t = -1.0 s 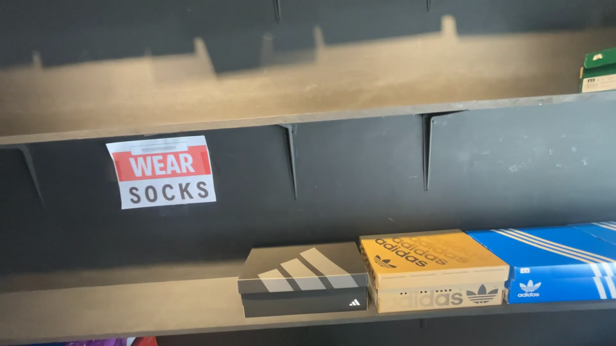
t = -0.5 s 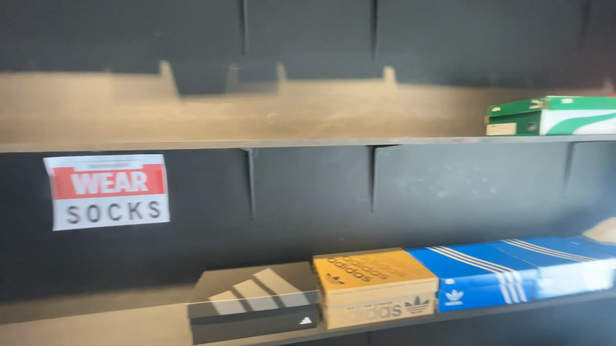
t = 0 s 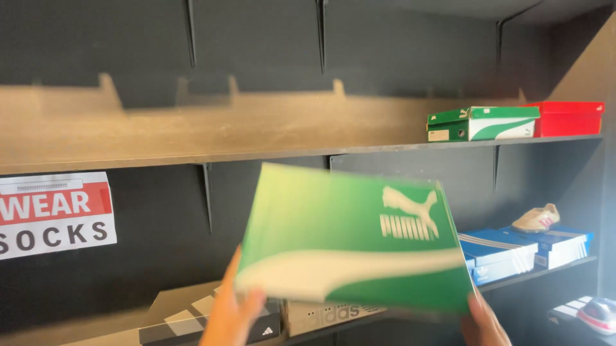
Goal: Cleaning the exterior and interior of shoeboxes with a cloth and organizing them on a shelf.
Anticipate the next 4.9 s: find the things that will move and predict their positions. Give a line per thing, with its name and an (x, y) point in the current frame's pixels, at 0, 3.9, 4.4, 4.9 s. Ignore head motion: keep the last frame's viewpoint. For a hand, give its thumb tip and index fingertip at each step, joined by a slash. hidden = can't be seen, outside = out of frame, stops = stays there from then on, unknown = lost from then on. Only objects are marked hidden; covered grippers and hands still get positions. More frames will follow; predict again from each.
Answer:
green Puma shoebox: (351, 240) (408, 121) (410, 119) hidden
right hand: (465, 279)/(443, 253) (380, 161)/(380, 140) (385, 163)/(384, 134) outside

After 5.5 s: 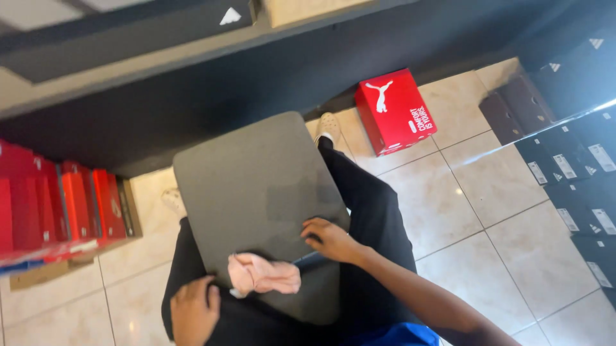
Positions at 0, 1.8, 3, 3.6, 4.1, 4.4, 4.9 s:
red Puma 'Comfort is yours' shoebox: (396, 111) (415, 110) (258, 242) (270, 239) (270, 227) (268, 226) (272, 223)
pink cloth: (263, 275) hidden (301, 283) (270, 282) (241, 207) (302, 207) (229, 213)
left hand: (215, 291)/(216, 279) (245, 266)/(240, 266) (294, 292)/(289, 267) (219, 292)/(204, 274) (188, 267)/(188, 250) (217, 277)/(210, 258) (206, 296)/(194, 288)
right hand: (310, 239)/(305, 234) (442, 141)/(439, 145) (310, 279)/(294, 252) (271, 292)/(264, 291) (241, 231)/(226, 215) (302, 224)/(284, 207) (216, 235)/(200, 212)

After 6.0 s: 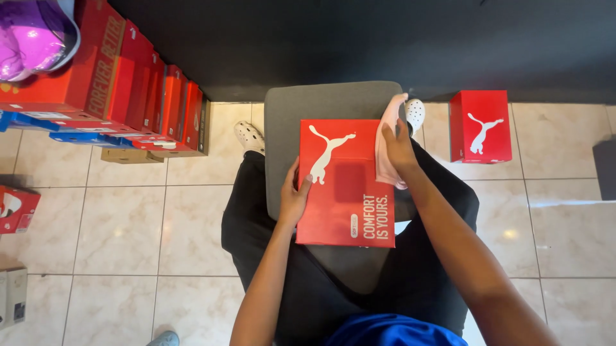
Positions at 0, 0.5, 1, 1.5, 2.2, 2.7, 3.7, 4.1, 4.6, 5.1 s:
pink cloth: (390, 144) (392, 237) (360, 154) (341, 226) (313, 198) (383, 171) (346, 155) (371, 230) (346, 150) (417, 209)
left hand: (313, 177)/(300, 157) (313, 184)/(300, 166) (289, 181)/(298, 166) (271, 189)/(299, 169) (261, 193)/(290, 175) (273, 187)/(300, 168) (273, 187)/(301, 168) (286, 187)/(305, 168) (327, 283)/(332, 295) (296, 197)/(280, 177)
right hand: (383, 125)/(398, 121) (383, 218)/(379, 226) (332, 145)/(338, 119) (320, 244)/(308, 218) (287, 212)/(281, 190) (367, 177)/(367, 150) (322, 157)/(323, 126) (353, 242)/(344, 211) (318, 131)/(329, 131) (397, 174)/(401, 185)

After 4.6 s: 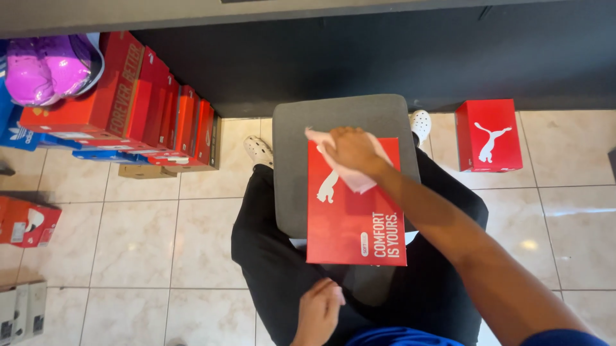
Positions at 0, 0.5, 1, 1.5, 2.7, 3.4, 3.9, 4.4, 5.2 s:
red Puma 'Comfort is yours' shoebox: (355, 201) (348, 198) (356, 202) (361, 204) (367, 206) (369, 191) (372, 194) (374, 191) (348, 176)
pink cloth: (351, 161) (424, 217) (411, 190) (317, 176) (347, 180) (370, 203) (340, 155) (329, 214) (406, 214)
left hand: (335, 291)/(340, 304) (303, 206)/(288, 188) (307, 188)/(300, 168) (275, 191)/(272, 173) (318, 248)/(307, 221) (316, 218)/(287, 204) (330, 225)/(298, 207) (317, 224)/(306, 208) (332, 211)/(326, 202)
right hand: (323, 142)/(334, 142) (402, 183)/(407, 193) (407, 153)/(412, 161) (290, 162)/(296, 155) (311, 145)/(325, 154) (347, 195)/(335, 173) (302, 152)/(317, 147) (299, 225)/(285, 206) (392, 174)/(402, 164)

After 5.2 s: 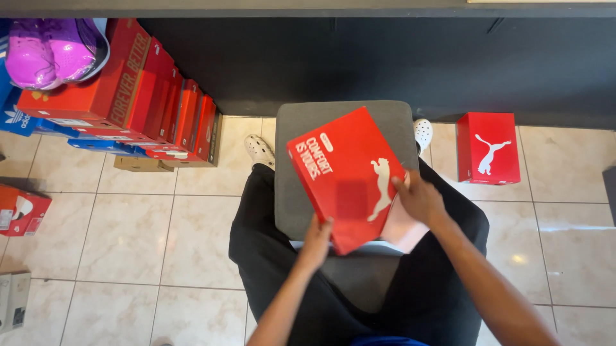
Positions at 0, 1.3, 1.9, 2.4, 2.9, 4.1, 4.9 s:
red Puma 'Comfort is yours' shoebox: (348, 180) (338, 191) (327, 193) (323, 193) (332, 212) (347, 189) (347, 189)
pink cloth: (404, 221) (387, 246) (395, 229) (400, 254) (391, 247) (382, 234) (371, 144)
left hand: (331, 214)/(325, 204) (314, 153)/(313, 150) (317, 147)/(313, 144) (304, 129)/(296, 127) (328, 149)/(328, 130) (294, 194)/(298, 178) (290, 229)/(294, 214)
right hand: (393, 180)/(403, 171) (419, 213)/(399, 198) (389, 169)/(388, 170) (430, 235)/(417, 232) (393, 242)/(395, 221) (351, 274)/(343, 265) (344, 140)/(334, 120)

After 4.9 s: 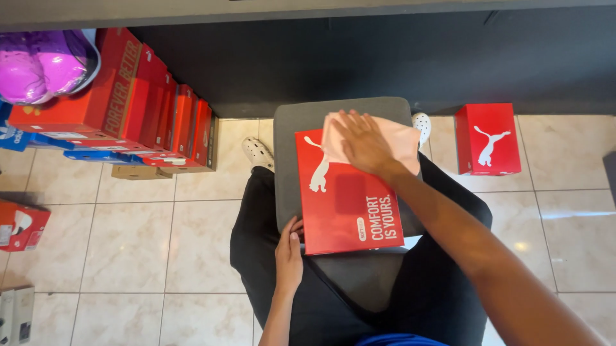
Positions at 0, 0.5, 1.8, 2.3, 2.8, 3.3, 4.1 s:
red Puma 'Comfort is yours' shoebox: (348, 189) (347, 194) (385, 195) (332, 214) (336, 212) stops
pink cloth: (371, 142) (384, 220) (463, 224) (305, 241) (285, 191) (353, 250) (288, 207)
left hand: (293, 232)/(296, 217) (308, 227)/(287, 205) (334, 244)/(330, 217) (206, 262)/(229, 237) (253, 269)/(242, 245) (244, 268)/(244, 245) (245, 266)/(247, 243)
right hand: (342, 140)/(331, 120) (386, 227)/(400, 204) (425, 233)/(428, 228) (295, 264)/(274, 255) (255, 209)/(241, 193) (333, 277)/(328, 273) (263, 224)/(251, 210)

